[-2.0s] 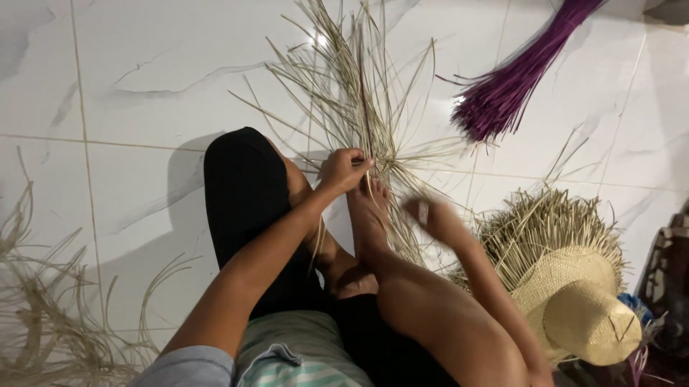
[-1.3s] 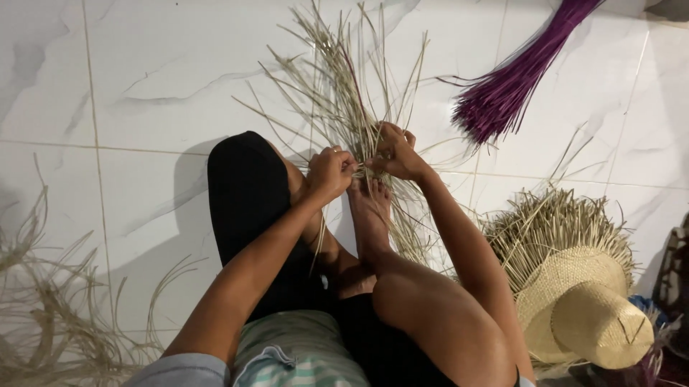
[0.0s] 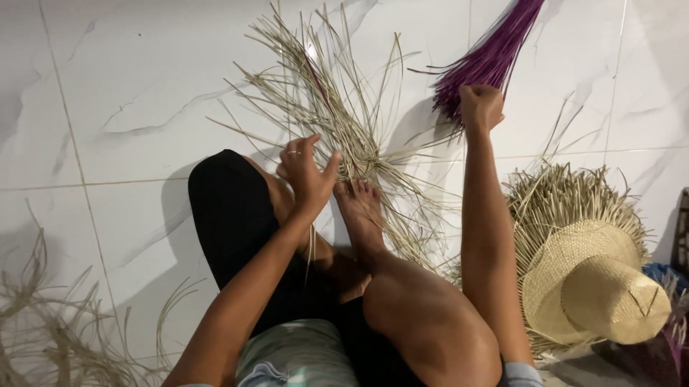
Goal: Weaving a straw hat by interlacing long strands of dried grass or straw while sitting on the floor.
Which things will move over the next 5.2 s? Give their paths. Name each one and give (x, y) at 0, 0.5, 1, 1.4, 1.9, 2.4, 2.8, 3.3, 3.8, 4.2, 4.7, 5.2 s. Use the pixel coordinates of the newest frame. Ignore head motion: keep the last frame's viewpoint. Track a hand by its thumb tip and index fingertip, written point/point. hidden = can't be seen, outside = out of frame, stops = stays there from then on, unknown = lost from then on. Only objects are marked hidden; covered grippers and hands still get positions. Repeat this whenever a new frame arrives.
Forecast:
single purple straw strand: (469, 91) (385, 120) (401, 161) (393, 163) (416, 157) (392, 181) (389, 161) (216, 32) (402, 91) (418, 176) (348, 195) (362, 197)
left hand: (339, 153)/(319, 135) (360, 179)/(356, 173) (322, 192)/(324, 192) (327, 201)/(329, 201) (264, 222)/(267, 224) (332, 190)/(337, 197) (316, 193)/(324, 194) (94, 129)/(104, 156) (390, 224)/(391, 218) (373, 190)/(368, 190) (329, 215)/(332, 216) (351, 201)/(357, 210)
right hand: (465, 92)/(464, 92) (362, 188)/(366, 186) (325, 189)/(339, 190) (381, 149)/(379, 144) (568, 116)/(569, 134) (347, 196)/(346, 190) (427, 125)/(428, 122) (531, 159)/(525, 161) (415, 145)/(404, 139) (385, 187)/(384, 183) (472, 142)/(470, 140) (375, 202)/(365, 191)

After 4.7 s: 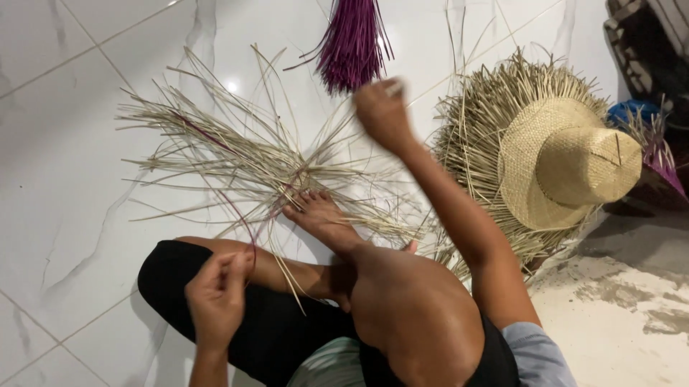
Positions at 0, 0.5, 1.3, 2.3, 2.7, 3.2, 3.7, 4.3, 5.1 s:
single purple straw strand: (264, 224) (260, 228) (271, 205) outside (238, 97) (260, 110) (237, 127) (277, 162) (277, 185)
left hand: (243, 259)/(250, 256) (256, 235)/(264, 242) (264, 214)/(262, 205) (252, 187)/(253, 184) (295, 184)/(299, 186) (300, 190)/(299, 194) (291, 196)/(293, 199) (224, 208)/(226, 208) (279, 186)/(272, 185)
right hand: (365, 97)/(363, 96) (273, 227)/(255, 224) (277, 204)/(278, 200) (343, 123)/(324, 115) (282, 172)/(282, 166) (285, 175)/(288, 176) (277, 188)/(280, 185) (356, 95)/(353, 104) (278, 182)/(288, 177)

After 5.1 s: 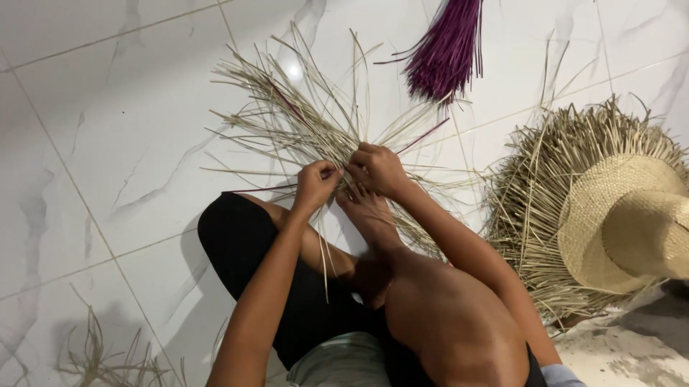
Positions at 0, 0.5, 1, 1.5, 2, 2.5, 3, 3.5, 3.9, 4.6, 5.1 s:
right hand: (348, 169)/(358, 167) (343, 170)/(350, 163) (347, 169)/(354, 164) (353, 184)/(358, 193) (352, 185)/(350, 191) (355, 188)/(357, 184) (355, 151)/(350, 153) (356, 192)/(354, 186) (365, 145)/(349, 136) (357, 170)/(362, 170) (350, 188)/(348, 184)

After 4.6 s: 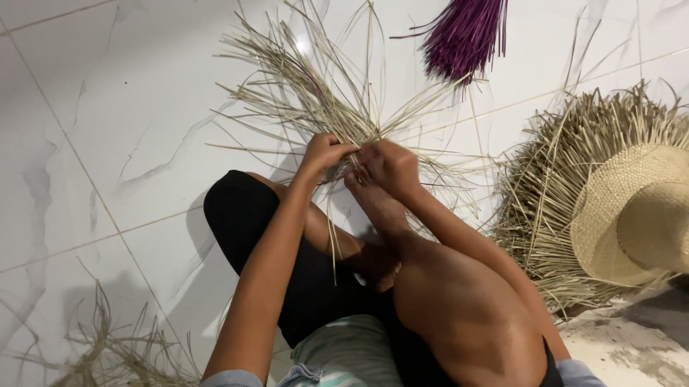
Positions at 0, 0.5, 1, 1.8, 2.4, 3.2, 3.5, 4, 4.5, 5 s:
left hand: (355, 151)/(344, 156) (355, 150)/(342, 157) (355, 149)/(343, 155) (346, 139)/(342, 144) (342, 142)/(343, 138) (343, 149)/(336, 154) (342, 158)/(339, 156) stops
right hand: (365, 152)/(370, 153) (358, 170)/(356, 167) (357, 152)/(362, 158) (357, 150)/(359, 154) (356, 151)/(359, 155) (356, 153)/(361, 156) (353, 152)/(362, 154) (351, 153)/(356, 144) (343, 136)/(346, 130) (346, 140)/(355, 137)

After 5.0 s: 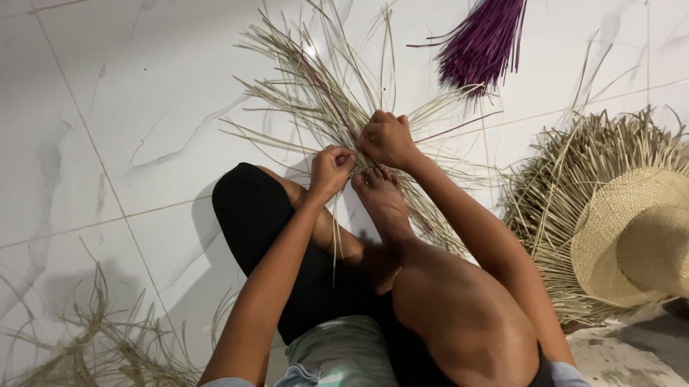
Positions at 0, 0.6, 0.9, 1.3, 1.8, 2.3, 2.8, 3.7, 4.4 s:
right hand: (361, 145)/(370, 142) (368, 163)/(368, 155) (354, 136)/(356, 130) (355, 151)/(359, 142) (356, 152)/(364, 146) (361, 151)/(367, 150) (363, 152)/(369, 147) stops

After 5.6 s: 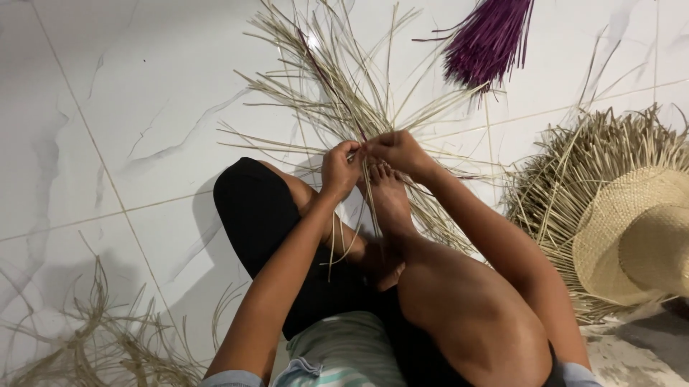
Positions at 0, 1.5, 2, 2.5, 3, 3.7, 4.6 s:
unfinished straw weaving with long loose strands: (369, 147) (377, 147) (364, 145) (355, 143) (355, 143) (367, 142) (378, 151)
single purple straw strand: (366, 141) (354, 124) (333, 81) (323, 91) (324, 90) (373, 58) (398, 186)
left hand: (366, 150)/(364, 152) (364, 151)/(359, 154) (346, 150)/(345, 146) (344, 151)/(340, 151) (344, 149)/(341, 148) (358, 143)/(352, 142) (371, 151)/(363, 150)
right hand: (369, 150)/(365, 151) (403, 197)/(399, 173) (374, 135)/(377, 126) (350, 148)/(355, 138) (348, 140)/(354, 117) (368, 59)/(376, 57) (436, 220)/(430, 187)

